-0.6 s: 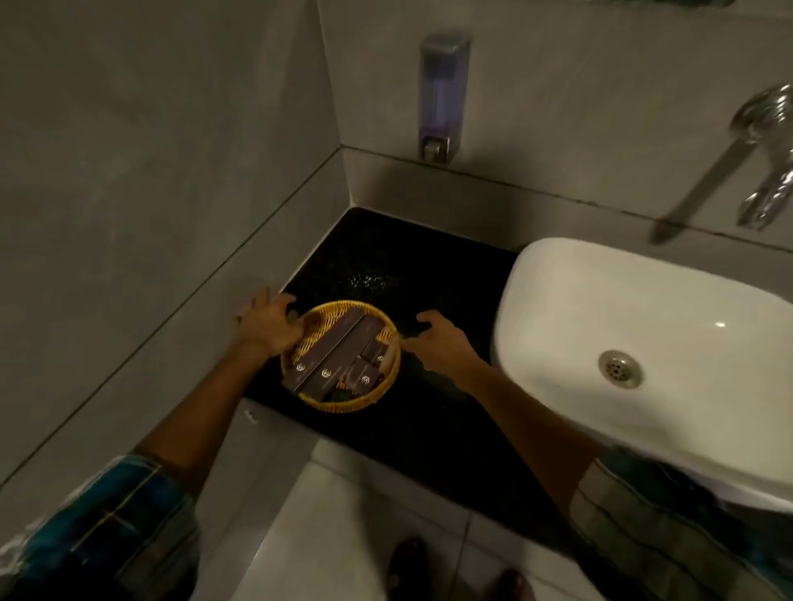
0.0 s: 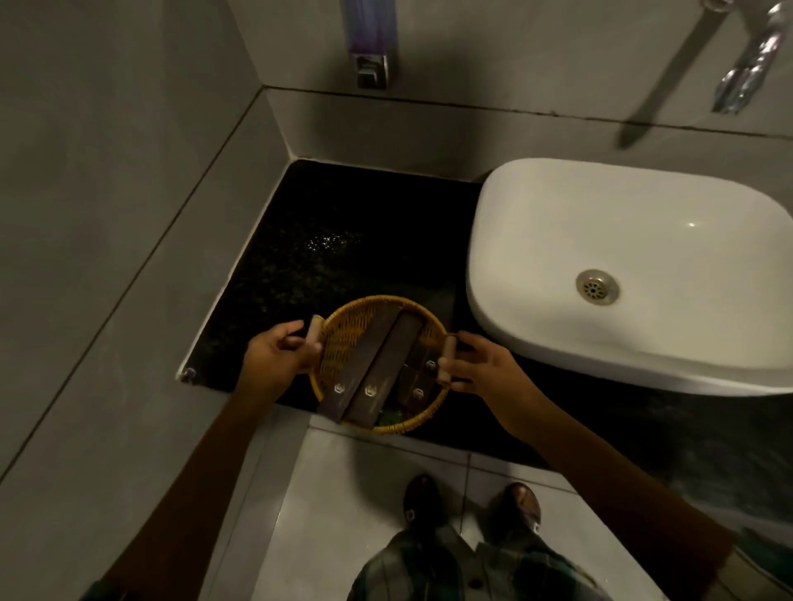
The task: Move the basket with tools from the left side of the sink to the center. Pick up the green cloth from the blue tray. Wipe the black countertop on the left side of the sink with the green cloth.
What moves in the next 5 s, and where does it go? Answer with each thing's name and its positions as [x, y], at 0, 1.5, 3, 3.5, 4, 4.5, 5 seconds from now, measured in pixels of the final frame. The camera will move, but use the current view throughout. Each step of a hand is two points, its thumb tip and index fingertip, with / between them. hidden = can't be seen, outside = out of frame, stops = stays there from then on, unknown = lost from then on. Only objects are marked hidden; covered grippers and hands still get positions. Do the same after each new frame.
round wicker basket with brown packets: [382, 363] [459, 399] stops
green cloth: hidden outside [353, 281] [329, 215] [370, 210] [387, 252] [328, 183]
left hand: [314, 349]/[301, 326] outside [285, 312]/[268, 293] [281, 319]/[258, 296] [280, 319]/[255, 296] [263, 315]/[252, 297] [265, 317]/[252, 297]
right hand: [437, 364]/[455, 335] outside [338, 301]/[363, 271] [309, 243]/[323, 214] [354, 226]/[370, 203] [380, 272]/[394, 244] [313, 205]/[333, 181]

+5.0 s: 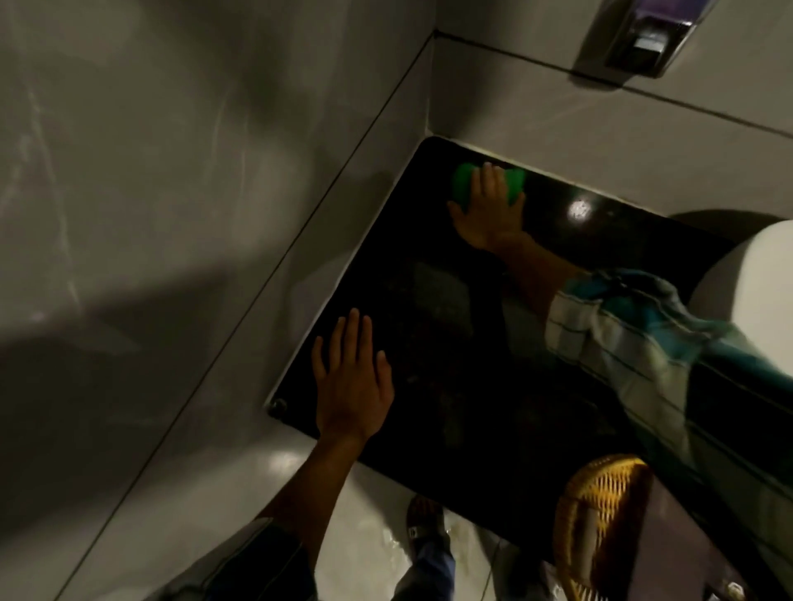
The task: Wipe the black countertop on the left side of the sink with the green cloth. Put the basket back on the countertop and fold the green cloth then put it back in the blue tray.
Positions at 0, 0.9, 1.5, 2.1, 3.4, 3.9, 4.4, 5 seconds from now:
round wicker basket with brown packets: [634, 539] [634, 539] [634, 539] [634, 539] [480, 452] [478, 432] stops
green cloth: [488, 186] [516, 340] [506, 487] [562, 365] [586, 373] [586, 373] [658, 343] outside
left hand: [379, 353]/[363, 319] [349, 423]/[330, 388] [449, 466]/[425, 459] [509, 336]/[489, 311] [417, 404]/[409, 367] [473, 324]/[459, 291] [577, 298]/[554, 279] outside
right hand: [451, 206]/[478, 177] [450, 344]/[489, 305] [476, 433]/[504, 386] [539, 326]/[555, 318] [580, 497]/[598, 442] [581, 366]/[590, 354] [574, 311]/[566, 320] outside

